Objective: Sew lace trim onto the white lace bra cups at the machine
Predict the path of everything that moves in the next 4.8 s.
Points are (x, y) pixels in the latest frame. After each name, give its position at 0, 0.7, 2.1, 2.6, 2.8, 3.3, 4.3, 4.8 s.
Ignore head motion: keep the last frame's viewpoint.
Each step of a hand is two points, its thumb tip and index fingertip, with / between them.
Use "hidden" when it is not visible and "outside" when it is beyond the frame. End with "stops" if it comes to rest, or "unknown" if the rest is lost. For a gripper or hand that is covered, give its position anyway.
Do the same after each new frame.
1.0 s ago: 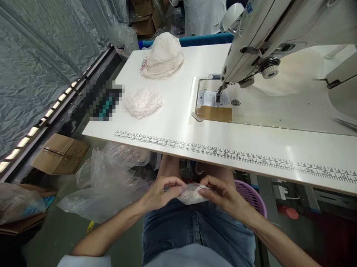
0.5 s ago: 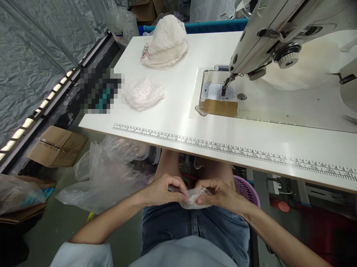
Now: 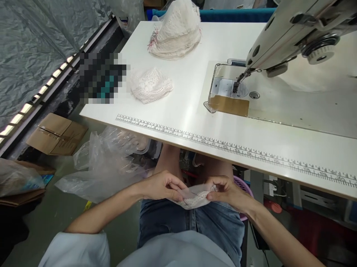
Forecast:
left hand: (185, 201)/(192, 194) (186, 209)/(192, 195) (191, 203)/(189, 201) (193, 205)/(192, 201) (192, 205)/(191, 202) (191, 205)/(191, 204) (191, 203)/(189, 204) (190, 201)/(188, 202)
right hand: (206, 197)/(207, 195) (199, 199)/(202, 197) (196, 205)/(199, 199) (196, 201)/(199, 198) (199, 199)/(199, 190) (197, 205)/(199, 198) (196, 197)/(199, 201) (197, 194)/(201, 193)

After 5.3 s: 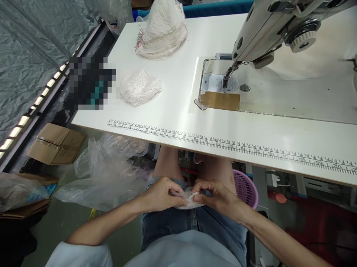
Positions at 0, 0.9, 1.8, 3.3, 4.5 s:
white lace piece with scalloped trim: (190, 198) (189, 196) (194, 181) (206, 188) (216, 189)
white lace bra cup: hidden hidden (156, 149) (144, 91) (144, 91)
left hand: (188, 203)/(186, 205) (185, 201)/(185, 201) (166, 121)/(160, 127) (203, 184)/(205, 189) (227, 203)/(217, 198)
right hand: (190, 197)/(192, 200) (197, 197)/(198, 192) (220, 183)/(213, 177) (215, 188)/(215, 193) (232, 201)/(223, 200)

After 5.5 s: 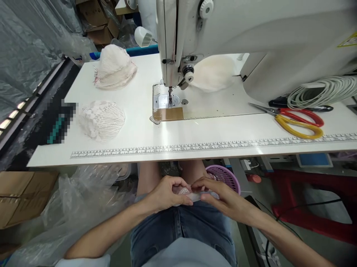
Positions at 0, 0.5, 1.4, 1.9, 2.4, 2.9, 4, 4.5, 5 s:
white lace piece with scalloped trim: (189, 194) (181, 194) (184, 196) (184, 197) (182, 193) (181, 191) (184, 197) (183, 199) (181, 194)
left hand: (196, 203)/(190, 194) (188, 201)/(183, 191) (187, 200)/(184, 198) (187, 197)/(182, 198) (186, 194)/(182, 194) (186, 192)/(182, 193) (188, 197)/(185, 198) (181, 208)/(177, 204) (181, 200)/(178, 197)
right hand: (203, 196)/(196, 191) (186, 196)/(190, 199) (186, 195)/(193, 200) (187, 191)/(189, 197) (188, 191)/(188, 193) (190, 192)/(189, 195) (185, 193)/(184, 192) (184, 193)/(193, 199) (181, 187)/(190, 195)

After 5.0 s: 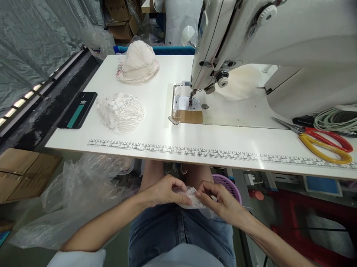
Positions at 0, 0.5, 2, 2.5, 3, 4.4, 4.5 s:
white lace piece with scalloped trim: (194, 198) (169, 157) (181, 120) (185, 119) (183, 116) (189, 112) (190, 112)
left hand: (194, 204)/(189, 201) (186, 137)/(176, 141) (188, 110)/(183, 103) (185, 98)/(189, 107) (185, 98)/(193, 101) (193, 105)/(194, 109) (193, 105)/(193, 109)
right hand: (195, 192)/(202, 201) (194, 137)/(208, 147) (208, 110)/(194, 113) (206, 109)/(194, 113) (204, 110)/(194, 110) stops

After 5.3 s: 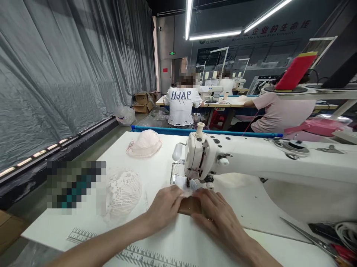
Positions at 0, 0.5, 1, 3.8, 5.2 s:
white lace piece with scalloped trim: (186, 194) outside outside outside outside
white lace bra cup: (123, 194) (123, 194) (123, 194) (179, 228) hidden
left hand: (181, 194)/(185, 201) outside outside outside outside
right hand: (194, 208)/(192, 193) outside outside (181, 236)/(174, 223) outside

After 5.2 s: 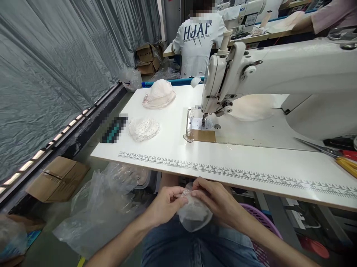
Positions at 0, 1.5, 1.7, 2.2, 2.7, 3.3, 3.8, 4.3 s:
white lace piece with scalloped trim: (191, 200) (187, 214) (188, 214) (182, 210) (181, 196) (185, 234) (181, 226) (180, 201)
left hand: (193, 198)/(196, 200) (183, 218)/(185, 215) (185, 216)/(184, 218) (181, 208)/(177, 215) (180, 200)/(181, 200) (180, 231)/(187, 217) (176, 216)/(181, 210) (182, 203)/(179, 204)
right hand: (193, 190)/(197, 196) (191, 219)/(197, 219) (192, 218)/(196, 220) (191, 205)/(190, 201) (184, 199)/(178, 198) (185, 219)/(186, 223) (189, 217)/(189, 213) (190, 199)/(187, 200)

